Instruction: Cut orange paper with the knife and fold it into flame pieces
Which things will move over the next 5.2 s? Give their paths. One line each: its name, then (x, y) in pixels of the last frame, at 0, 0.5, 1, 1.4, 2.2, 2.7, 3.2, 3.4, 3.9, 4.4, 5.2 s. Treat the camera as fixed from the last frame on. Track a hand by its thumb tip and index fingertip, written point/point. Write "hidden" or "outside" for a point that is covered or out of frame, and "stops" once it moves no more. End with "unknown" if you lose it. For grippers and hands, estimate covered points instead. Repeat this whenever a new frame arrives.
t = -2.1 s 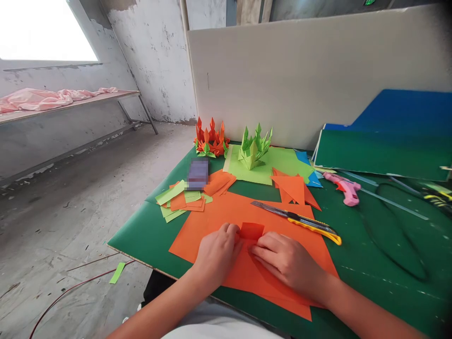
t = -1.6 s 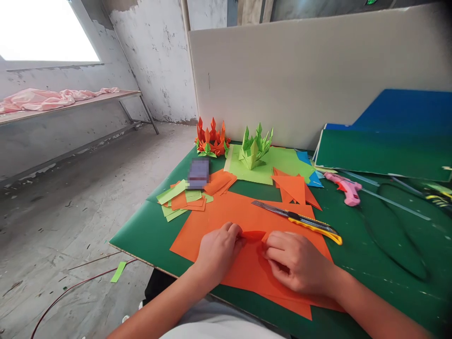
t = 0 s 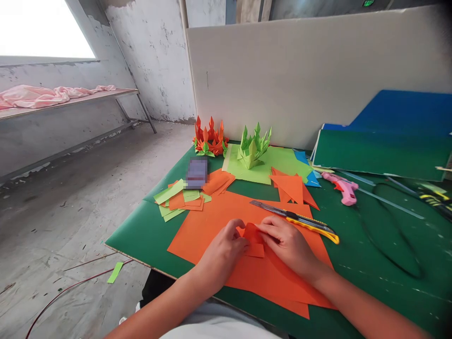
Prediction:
left hand: (245, 242)/(249, 252) (248, 242)/(256, 244) (248, 248)/(263, 241) (248, 250)/(262, 244) (249, 249)/(252, 250) (247, 251)/(256, 246) (246, 254)/(255, 249) (244, 257)/(252, 248) (243, 260)/(253, 247) stops
right hand: (263, 231)/(254, 233) (262, 229)/(253, 228) (262, 232)/(252, 231) (262, 233)/(253, 233) (265, 242)/(253, 239) (265, 242)/(254, 239) (266, 245)/(255, 245) (268, 244)/(259, 248) (272, 237)/(253, 233) (267, 239)/(244, 234) (278, 233)/(256, 239)

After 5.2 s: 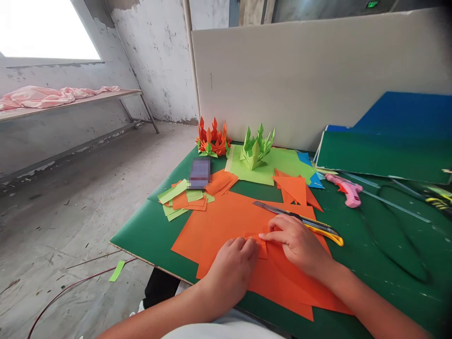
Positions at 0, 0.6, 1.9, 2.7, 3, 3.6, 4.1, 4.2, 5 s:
left hand: (244, 262)/(256, 247) (245, 259)/(258, 247) (253, 247)/(258, 250) (252, 246)/(258, 250) (252, 246)/(259, 248) (253, 250)/(262, 254) (254, 253)/(248, 228) (256, 253)/(248, 230) (252, 245)/(246, 250)
right hand: (281, 234)/(260, 239) (270, 231)/(261, 233) (264, 240)/(260, 243) (266, 239)/(267, 245) (270, 234)/(272, 237) (273, 239)/(274, 243) (267, 239)/(271, 231) (266, 239)/(272, 228) (260, 249)/(258, 231)

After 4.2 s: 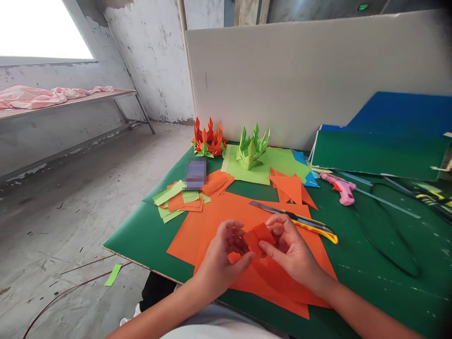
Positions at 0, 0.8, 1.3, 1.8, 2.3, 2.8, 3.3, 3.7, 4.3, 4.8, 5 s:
small folded orange paper: (258, 240) (257, 247) (258, 250) (253, 251) (252, 247) (250, 253) (250, 256) stops
left hand: (251, 254)/(243, 231) (247, 246)/(241, 252) (242, 243)/(244, 244) (243, 251)/(237, 250) (244, 245)/(240, 238) (240, 243)/(235, 231) (242, 245)/(235, 230) (245, 251)/(239, 235) (244, 251)/(239, 237) (243, 252)/(238, 238) (243, 252)/(238, 242)
right hand: (261, 240)/(267, 229) (255, 250)/(253, 232) (269, 249)/(263, 232) (264, 246)/(258, 238) (266, 251)/(260, 245) (267, 256)/(255, 250) (264, 254)/(257, 250) (259, 246)/(262, 248) (259, 247)/(262, 249) (257, 252)/(258, 251) (258, 252)/(258, 251)

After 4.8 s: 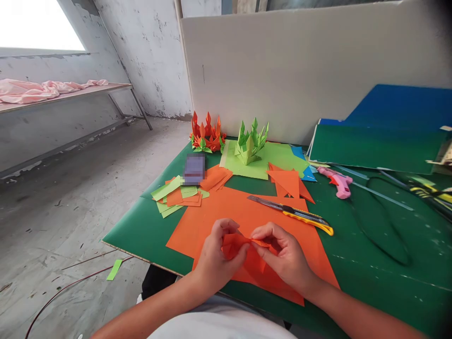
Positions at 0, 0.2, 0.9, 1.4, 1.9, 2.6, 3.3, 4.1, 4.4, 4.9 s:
small folded orange paper: (248, 250) (248, 249) (249, 252) (250, 250) (246, 249) (248, 249) (248, 250) (242, 238) (241, 236) (241, 229)
left hand: (241, 244)/(236, 231) (241, 245)/(236, 234) (240, 249)/(238, 230) (242, 246)/(237, 227) (238, 236)/(241, 227) (243, 244)/(242, 234) (241, 244)/(239, 234) (235, 231)/(225, 228) (236, 231)/(223, 226) (243, 232)/(237, 223)
right hand: (255, 244)/(256, 243) (256, 244)/(256, 243) (257, 242)/(257, 235) (257, 242)/(257, 241) (255, 244)/(256, 244) (254, 239)/(255, 240) (257, 243)/(261, 231) (257, 250)/(256, 243) (255, 247)/(251, 234) (262, 226)/(259, 231)

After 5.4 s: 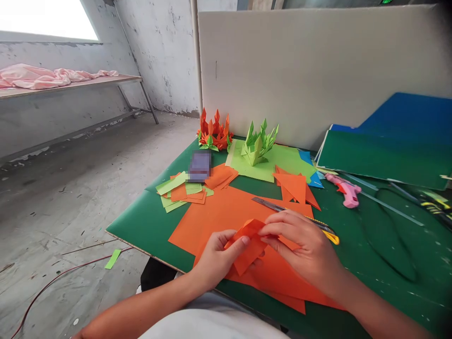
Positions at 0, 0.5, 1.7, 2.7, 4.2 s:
small folded orange paper: (248, 244) (246, 242) (247, 249) (249, 248) (252, 252)
left hand: (252, 235)/(257, 244) (247, 233)/(255, 240) (253, 240)/(254, 249) (251, 238)/(255, 249) (257, 241)/(253, 254)
right hand: (267, 233)/(261, 234) (273, 234)/(261, 238) (278, 245)/(265, 255) (277, 253)/(264, 257) (277, 250)/(267, 258)

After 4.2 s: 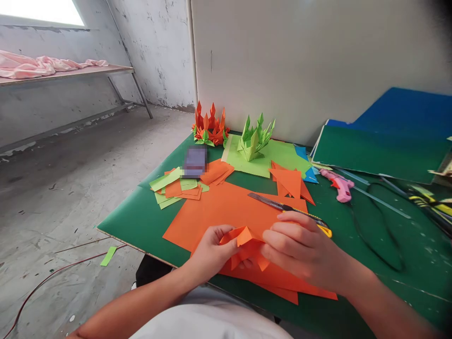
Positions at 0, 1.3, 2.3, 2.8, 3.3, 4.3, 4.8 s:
small folded orange paper: (246, 248) (243, 244) (248, 250) (250, 255) (250, 257) (252, 259) (254, 260)
left hand: (251, 237)/(248, 250) (250, 241)/(251, 244) (245, 233)/(247, 225) (243, 231)/(237, 237) (248, 234)/(240, 238) (248, 237)/(238, 241) (250, 237)/(240, 240)
right hand: (272, 246)/(262, 254) (253, 236)/(257, 243) (261, 234)/(265, 244) (261, 238)/(267, 249) stops

